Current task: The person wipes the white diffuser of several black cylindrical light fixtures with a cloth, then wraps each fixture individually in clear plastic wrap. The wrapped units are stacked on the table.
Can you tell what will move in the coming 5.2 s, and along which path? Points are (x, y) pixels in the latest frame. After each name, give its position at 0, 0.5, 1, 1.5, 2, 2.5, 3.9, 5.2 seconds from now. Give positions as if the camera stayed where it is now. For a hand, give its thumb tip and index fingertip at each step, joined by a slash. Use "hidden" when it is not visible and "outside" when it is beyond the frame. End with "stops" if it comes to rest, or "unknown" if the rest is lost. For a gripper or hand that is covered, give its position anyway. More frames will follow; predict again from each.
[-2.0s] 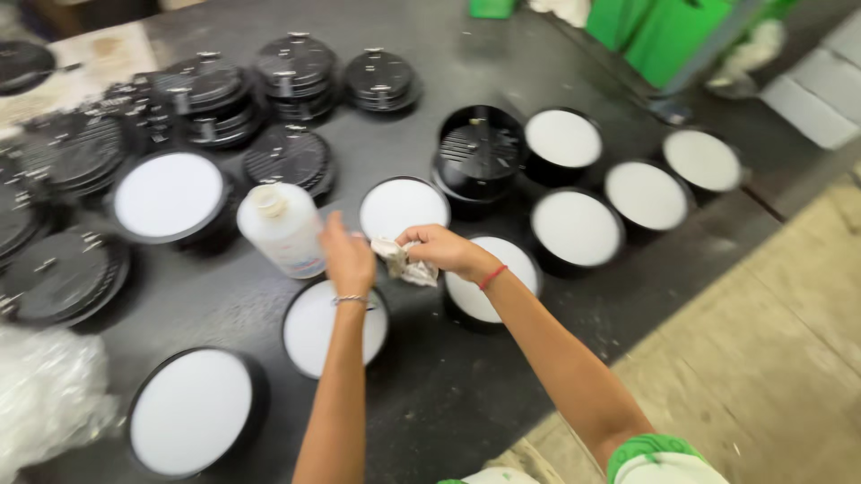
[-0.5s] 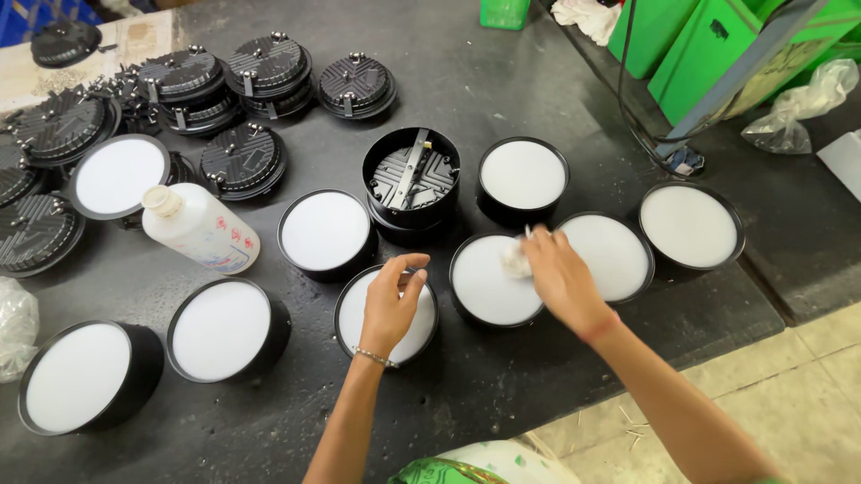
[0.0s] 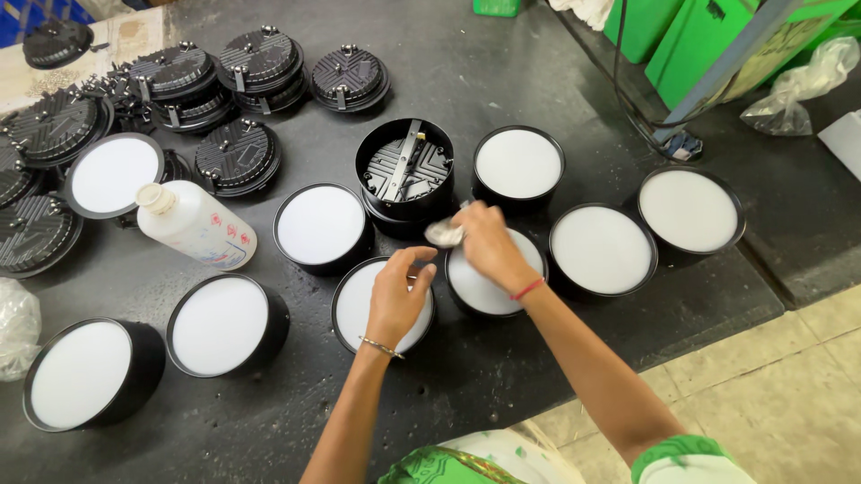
off-white wiping cloth: (444, 234) (664, 284) (571, 299) (561, 259) (601, 287) (505, 152) (627, 197) (370, 257)
black cylindrical light fixture: (405, 167) (405, 167) (405, 167) (405, 167) (405, 167) (405, 167) (405, 167) (402, 197)
left hand: (433, 268)/(432, 252) (504, 276)/(509, 261) (515, 297)/(521, 280) (492, 338)/(497, 318) (446, 356)/(453, 338) (395, 371)/(398, 353) unknown
right hand: (469, 234)/(452, 226) (690, 290)/(666, 270) (602, 305)/(574, 294) (582, 273)/(564, 266) (613, 291)/(587, 275) (524, 166)/(507, 157) (632, 209)/(625, 188) (415, 261)/(376, 245)

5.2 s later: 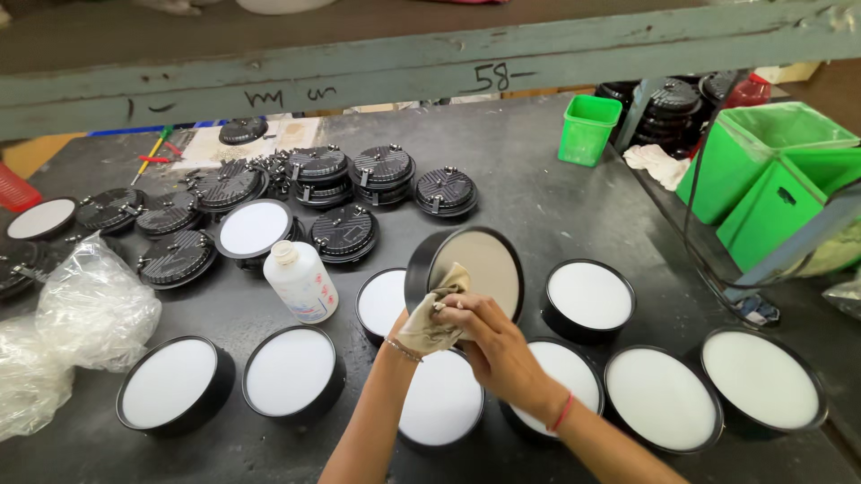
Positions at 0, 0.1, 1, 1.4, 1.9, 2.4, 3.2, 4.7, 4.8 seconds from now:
off-white wiping cloth: (433, 317) (464, 287) (534, 376) (545, 233) (519, 231) (452, 275) (646, 268) hidden hidden
black cylindrical light fixture: (465, 277) (476, 303) (489, 215) (520, 221) (527, 225) stops
clear plastic bag: hidden hidden hidden hidden hidden hidden hidden outside (11, 466)
left hand: (458, 279)/(470, 279) (455, 287)/(469, 288) (471, 205)/(488, 200) (517, 199)/(533, 192) (489, 191)/(496, 213) (427, 204)/(440, 208) outside (7, 387)/(17, 363) (1, 404)/(9, 373)
right hand: (469, 332)/(443, 308) (488, 313)/(462, 286) (550, 386)/(529, 355) (536, 241)/(546, 220) (526, 238)/(524, 224) (468, 292)/(454, 275) (613, 265)/(603, 256) (96, 478)/(93, 465) (121, 477)/(124, 455)

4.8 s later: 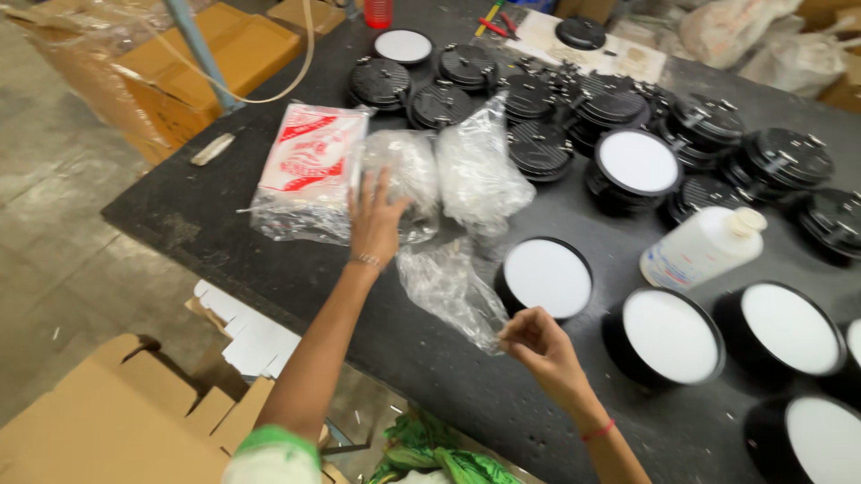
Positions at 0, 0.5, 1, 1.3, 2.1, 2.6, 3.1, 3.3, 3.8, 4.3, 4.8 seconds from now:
black cylindrical light fixture: (543, 281) (543, 281) (543, 281) (543, 281) (543, 281) (543, 281) (543, 281) (543, 281) (543, 281) (548, 333) (554, 425)
clear plastic bag: (452, 293) (620, 459) (532, 464) (531, 475) (511, 467) (466, 398) (421, 344) (433, 351) (455, 353) (455, 353) (487, 363)
left hand: (399, 218)/(414, 195) (466, 359)/(460, 361) (420, 406)/(392, 408) (506, 437)/(495, 416) (538, 481)/(550, 475) (390, 329)/(379, 332) (351, 283)/(346, 287) (407, 293)/(400, 273) (497, 371)/(472, 312) (435, 348)/(440, 316) (467, 349)/(465, 328)
right hand: (503, 346)/(508, 329) (614, 343)/(598, 321) (532, 385)/(538, 377) (520, 355)/(525, 350) (447, 363)/(464, 309) (425, 389)/(428, 303) (461, 383)/(467, 335) (469, 394)/(458, 370) (571, 340)/(571, 321) (532, 412)/(551, 370) outside/(548, 462)

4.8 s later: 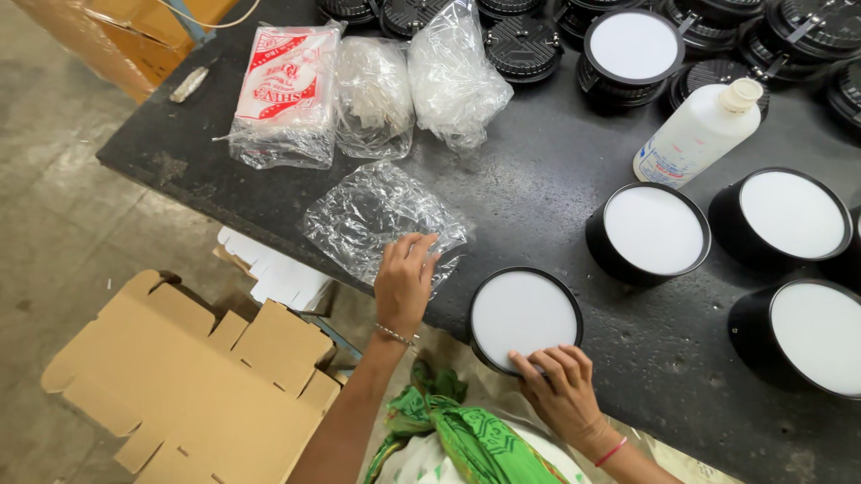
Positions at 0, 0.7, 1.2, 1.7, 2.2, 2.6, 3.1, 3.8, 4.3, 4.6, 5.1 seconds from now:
black cylindrical light fixture: (525, 321) (532, 291) (511, 285) (488, 269) (478, 257) (462, 244) (429, 234) (413, 245) (387, 225) (374, 218) (369, 215)
clear plastic bag: (386, 226) (427, 264) (415, 255) (402, 215) (392, 216) (385, 236) (386, 232) (387, 236) (373, 224) (371, 217) (369, 215)
left hand: (437, 255)/(433, 235) (487, 256)/(486, 249) (502, 262)/(500, 252) (491, 262)/(489, 252) (427, 295)/(417, 284) (455, 305)/(453, 299) (485, 234)/(464, 200) (451, 293)/(415, 241) (403, 309)/(386, 243) (403, 287)/(403, 232) (398, 244)/(406, 231)
right hand: (521, 379)/(515, 352) (578, 323)/(557, 318) (527, 324)/(515, 319) (511, 299)/(488, 314) (503, 281)/(478, 300) (488, 272)/(469, 286) (480, 301)/(474, 281) (466, 254)/(466, 230) (414, 266)/(433, 218) (416, 255)/(420, 224) (492, 260)/(499, 229)

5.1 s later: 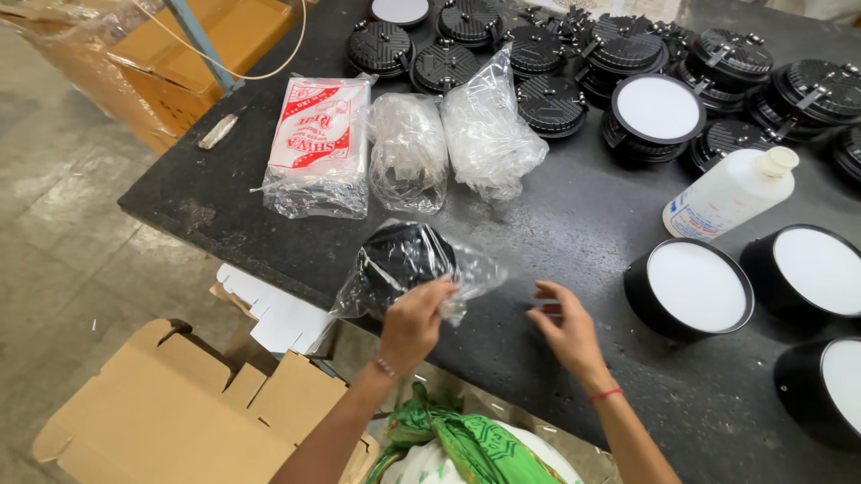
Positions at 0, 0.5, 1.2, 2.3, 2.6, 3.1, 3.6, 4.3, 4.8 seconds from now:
black cylindrical light fixture: (406, 268) (404, 299) (426, 291) (608, 197) stops
clear plastic bag: (417, 273) (399, 305) (419, 291) (612, 191) stops
clear plastic bag: hidden hidden hidden (525, 182) (541, 257) (555, 305) (517, 269) (514, 290) (583, 332)
left hand: (443, 300)/(452, 287) (425, 327)/(412, 320) (422, 347)/(434, 335) (491, 164)/(508, 153) (493, 168)/(503, 164) (483, 260)/(475, 261) (504, 275)/(544, 256) (503, 301)/(505, 286) (629, 450)/(643, 414)
right hand: (531, 314)/(537, 282) (451, 316)/(453, 299) (464, 340)/(462, 330) (515, 247)/(513, 230) (601, 331)/(580, 321) (613, 357)/(613, 350) (598, 296)/(597, 262) (587, 314)/(598, 301) (522, 288)/(539, 250)

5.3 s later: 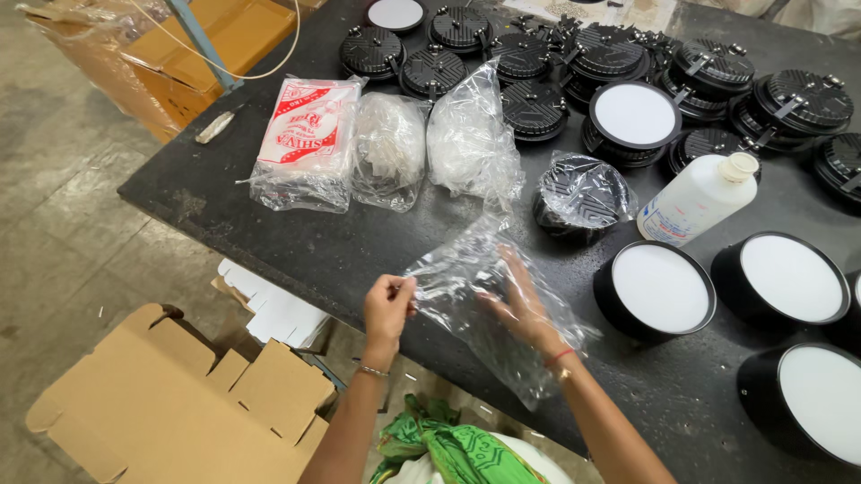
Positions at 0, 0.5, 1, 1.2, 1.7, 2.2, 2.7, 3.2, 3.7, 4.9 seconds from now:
black cylindrical light fixture: (655, 290) (655, 290) (655, 290) (655, 290) (658, 297) (649, 384) (603, 392) (565, 344) (558, 343) (528, 307)
clear plastic bag: (498, 309) (464, 297) (489, 298) (489, 298) (489, 298) (489, 298) (488, 291) (491, 274) (497, 277) (516, 285)
left hand: (412, 280)/(409, 287) (455, 252)/(446, 220) (475, 263)/(459, 226) (482, 264)/(458, 225) (583, 323)/(581, 274) (635, 369)/(632, 327) (525, 341)/(535, 307) (541, 325)/(544, 316) (556, 336)/(551, 335) (575, 361)/(575, 354)
right hand: (477, 297)/(500, 247) (491, 343)/(523, 273) (520, 397)/(525, 369) (583, 362)/(575, 352) (653, 341)/(657, 330) (738, 446)/(726, 346) (657, 404)/(632, 384) (612, 359)/(592, 354) (599, 356)/(584, 350) (568, 345)/(564, 339)

